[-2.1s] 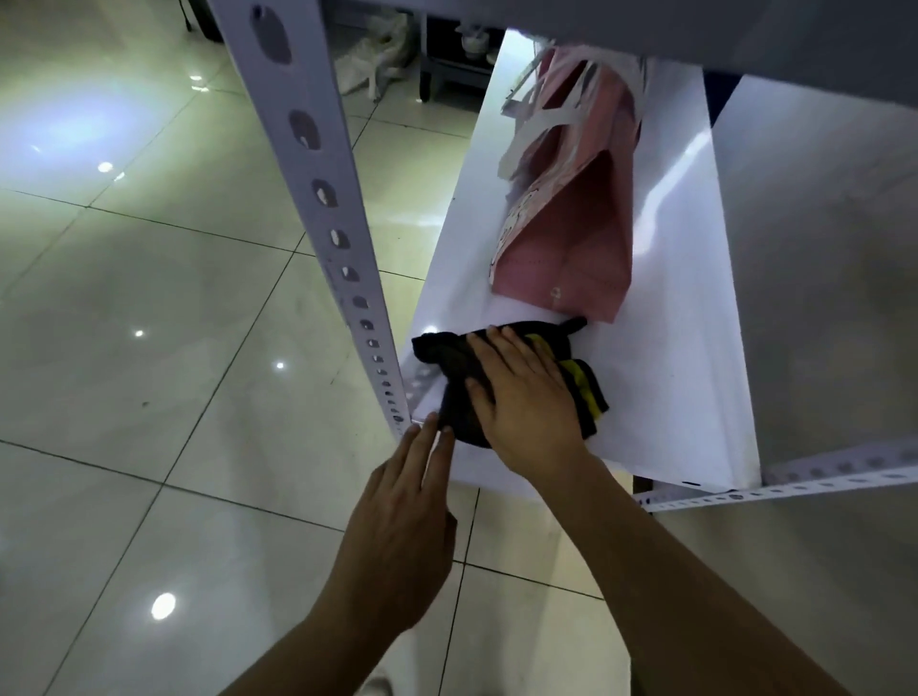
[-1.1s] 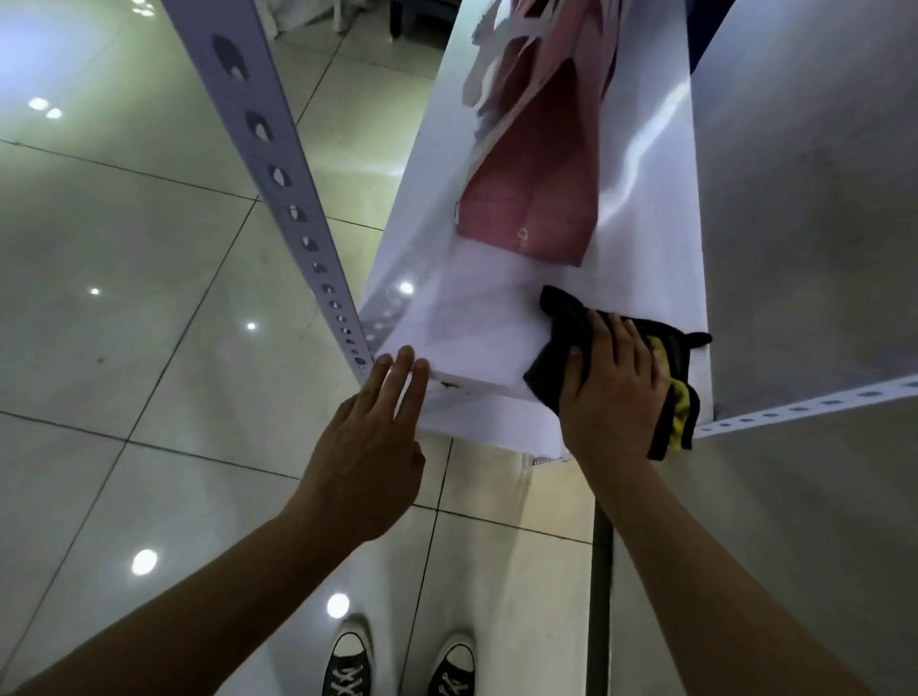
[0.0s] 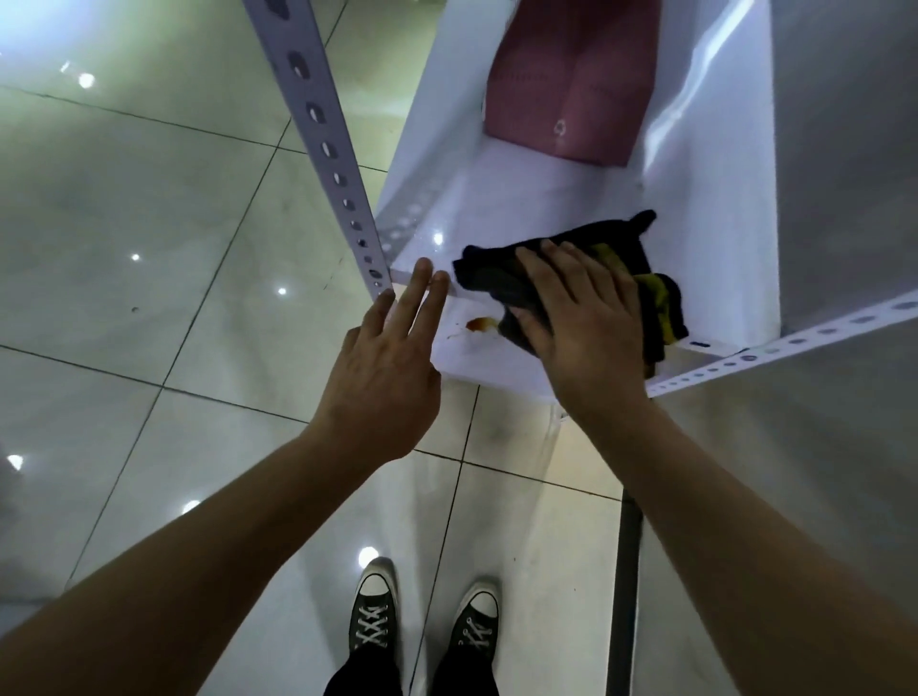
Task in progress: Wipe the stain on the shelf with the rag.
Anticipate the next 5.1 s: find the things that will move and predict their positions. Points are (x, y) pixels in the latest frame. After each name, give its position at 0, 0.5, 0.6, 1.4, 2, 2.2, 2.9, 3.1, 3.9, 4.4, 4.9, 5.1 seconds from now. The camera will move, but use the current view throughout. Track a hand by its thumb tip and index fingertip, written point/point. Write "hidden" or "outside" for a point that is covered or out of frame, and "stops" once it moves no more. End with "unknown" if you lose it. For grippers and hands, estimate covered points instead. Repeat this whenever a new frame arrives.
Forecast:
black and yellow rag: (571, 294) (698, 275) (714, 240) (662, 319) (594, 467) (568, 431) (556, 349) (524, 345) (463, 335) (458, 325) (532, 347) (516, 349)
left hand: (429, 360)/(436, 267) (433, 451)/(436, 381) (440, 450)/(440, 381) (453, 481)/(459, 434) (473, 478)/(478, 436) (455, 489)/(465, 445) (452, 417)/(450, 374) (448, 415)/(443, 373) (429, 406)/(427, 367) (432, 434)/(434, 390) (431, 406)/(431, 362) (435, 406)/(431, 362)
right hand: (528, 297)/(541, 253) (673, 240)/(691, 218) (688, 210)/(706, 193) (621, 310)/(614, 263) (614, 447)/(597, 408) (583, 416)/(572, 390) (537, 350)/(557, 322) (511, 344)/(521, 315) (445, 331)/(447, 302) (438, 323)/(438, 296) (519, 344)/(519, 318) (498, 342)/(500, 315)

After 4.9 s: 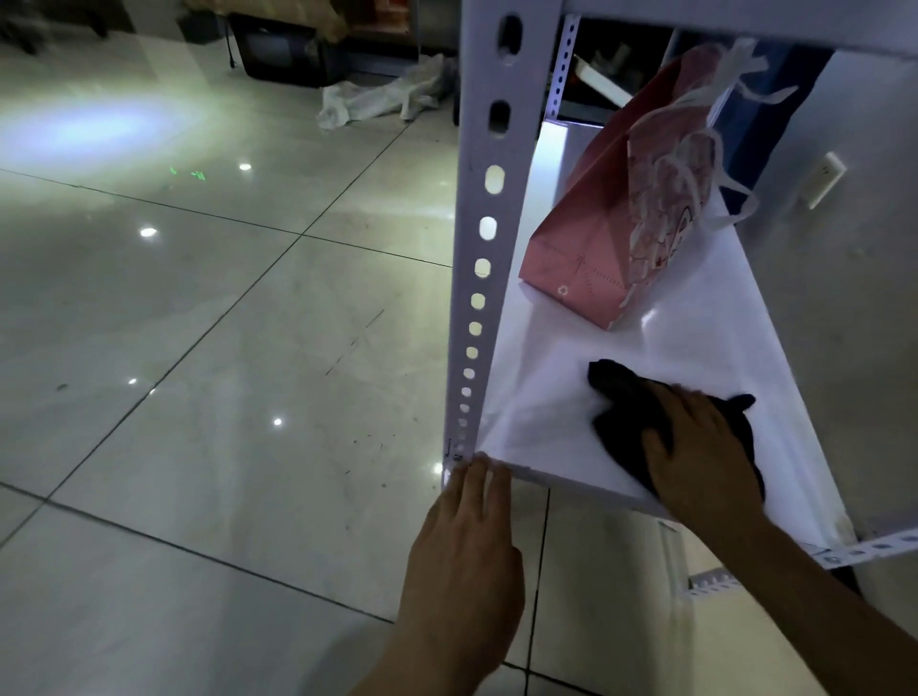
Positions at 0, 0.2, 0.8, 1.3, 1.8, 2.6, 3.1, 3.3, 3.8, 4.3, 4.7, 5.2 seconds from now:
black and yellow rag: (671, 431) (646, 433) (540, 382) (603, 406) (690, 425) (552, 407) (693, 448) (671, 479) (673, 510) outside hidden hidden
left hand: (501, 536)/(504, 439) (506, 537)/(502, 441) (491, 606)/(492, 516) (489, 598)/(505, 504) (517, 545)/(521, 464) (526, 540)/(515, 477) (529, 531)/(514, 479) (567, 527)/(526, 475) (679, 519)/(667, 528) unknown
right hand: (649, 424)/(637, 383) (613, 418)/(604, 380) (527, 373)/(531, 338) (592, 400)/(598, 360) (674, 418)/(677, 387) (556, 407)/(560, 366) (670, 442)/(687, 407) (650, 479)/(670, 436) (731, 500)/(682, 468) outside unknown

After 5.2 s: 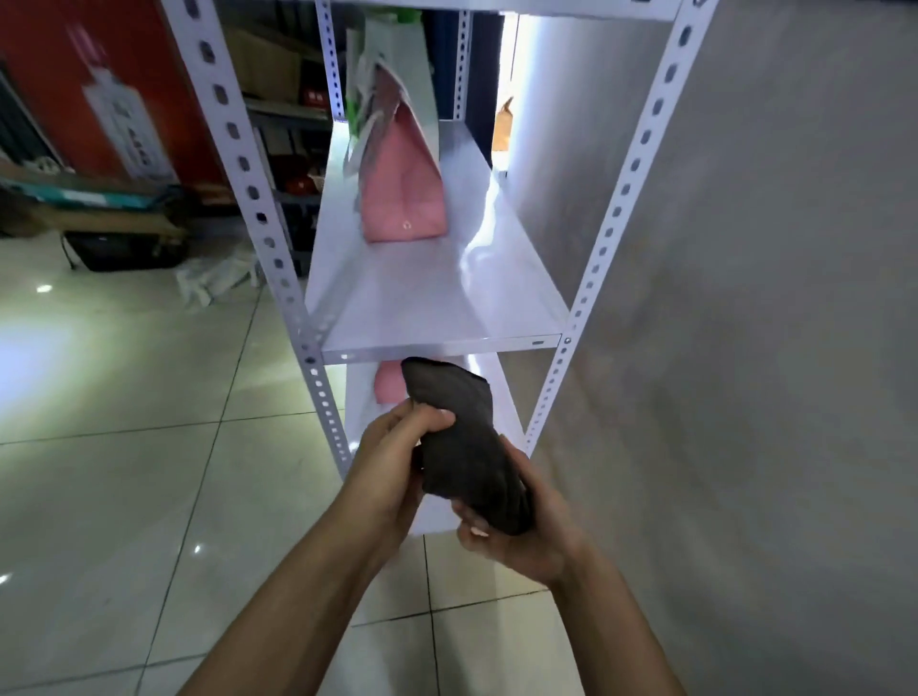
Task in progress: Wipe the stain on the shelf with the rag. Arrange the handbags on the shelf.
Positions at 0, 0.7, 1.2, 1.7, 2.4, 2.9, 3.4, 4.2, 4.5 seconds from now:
black and yellow rag: (466, 442) (472, 274) (499, 302) (501, 294) stops
left hand: (449, 415)/(464, 400) (454, 253)/(448, 262) (480, 310)/(479, 290) (484, 310)/(478, 285) (437, 348)/(439, 334) (238, 397)/(251, 386) outside outside outside
right hand: (482, 450)/(462, 465) (528, 244)/(531, 215) (511, 295)/(521, 279) (511, 292)/(517, 274) (455, 347)/(454, 333) (294, 391)/(296, 391) (46, 416)/(57, 400) outside (10, 201)/(18, 194)

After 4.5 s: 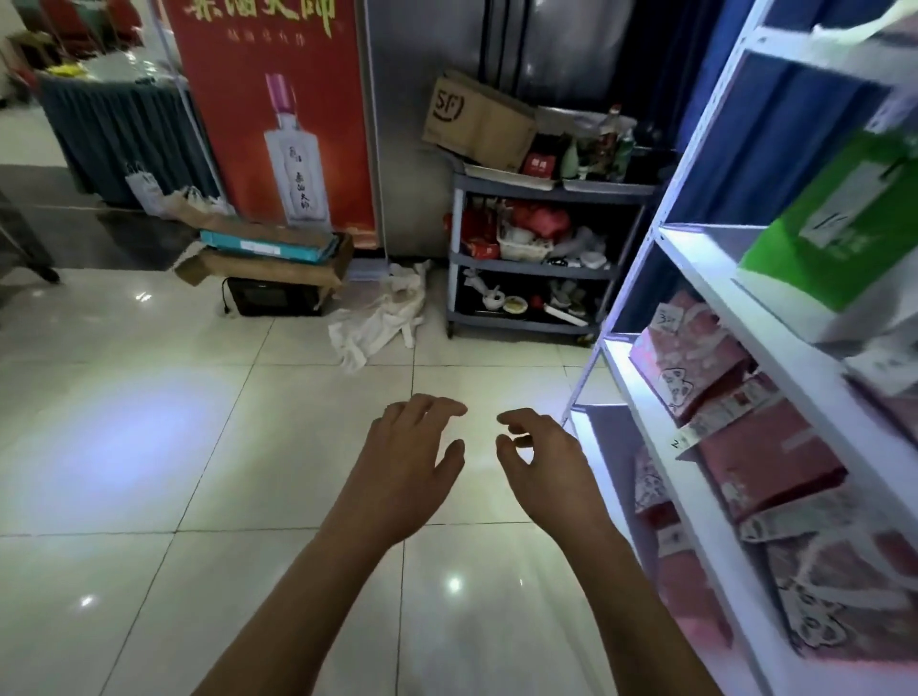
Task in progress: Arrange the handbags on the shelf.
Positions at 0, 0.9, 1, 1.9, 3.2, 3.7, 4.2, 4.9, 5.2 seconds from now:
left hand: (458, 440)/(465, 405) (599, 238)/(619, 233) (620, 226)/(638, 225) (821, 35)/(849, 24) outside outside outside outside (842, 248)/(880, 245)
right hand: (502, 437)/(496, 417) (638, 266)/(643, 254) (654, 252)/(657, 240) (875, 55)/(895, 37) outside unknown

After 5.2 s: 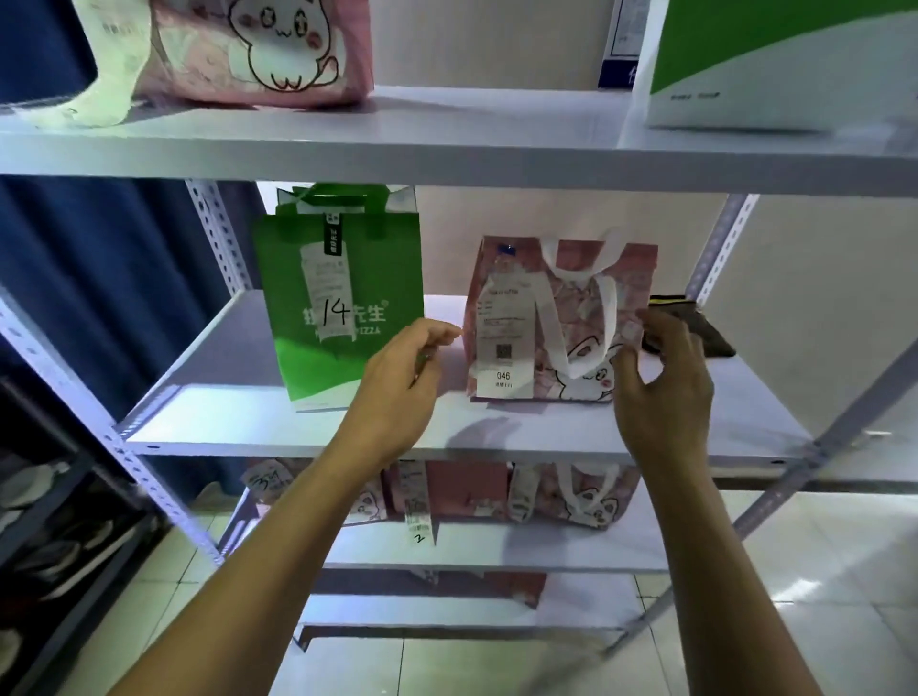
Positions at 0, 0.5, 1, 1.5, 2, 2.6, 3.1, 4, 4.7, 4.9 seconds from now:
pink cat bag with barcode receipt: (574, 492) (574, 492) (574, 492) (574, 492) (574, 492) (581, 487) (590, 491) (647, 571) (606, 686) outside
left hand: (433, 359)/(457, 335) (360, 452)/(384, 429) (313, 539)/(339, 521) (427, 578)/(450, 563) (510, 523)/(518, 497) (521, 481)/(522, 460) (526, 490)/(525, 462) (555, 547)/(574, 529) (464, 629)/(476, 614) (387, 642)/(399, 618)
right hand: (629, 344)/(639, 312) (537, 423)/(541, 396) (492, 522)/(496, 498) (597, 617)/(599, 589) (624, 564)/(623, 542) (622, 502)/(638, 488) (648, 507)/(643, 504) (726, 600)/(720, 596) (734, 677)/(739, 673) (739, 679)/(742, 685)

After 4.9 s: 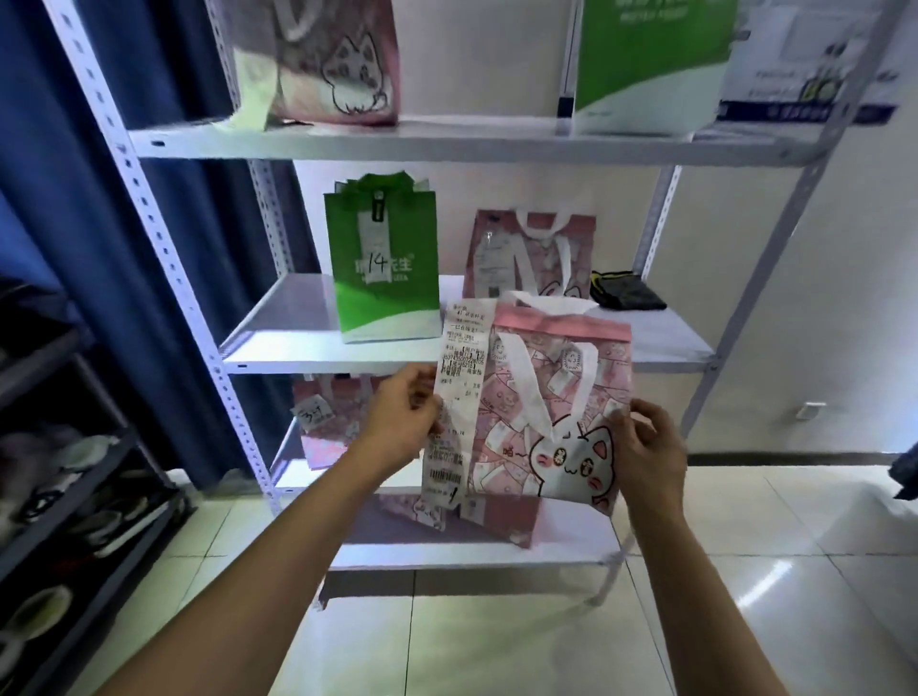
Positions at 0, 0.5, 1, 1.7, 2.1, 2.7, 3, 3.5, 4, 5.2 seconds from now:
pink cat bag with barcode receipt: (531, 406) (498, 238) (485, 71) (496, 23) (513, 29) (539, 36) (553, 44) (410, 11) (240, 4) (250, 19)
pink cat bag with red sticker: (323, 60) (323, 60) (323, 60) (322, 51) (334, 66) (409, 55) (422, 55) (425, 39) (429, 20) (429, 20)
left hand: (434, 394)/(441, 376) (374, 235)/(382, 210) (352, 71)/(353, 29) (231, 29)/(230, 11) (238, 42)/(231, 44) (343, 41)/(345, 35) (374, 43)/(372, 42) (277, 30)/(305, 35) (138, 54)/(156, 42) (222, 93)/(211, 49)
right hand: (621, 401)/(623, 402) (598, 217)/(600, 212) (588, 18)/(595, 11) outside unknown

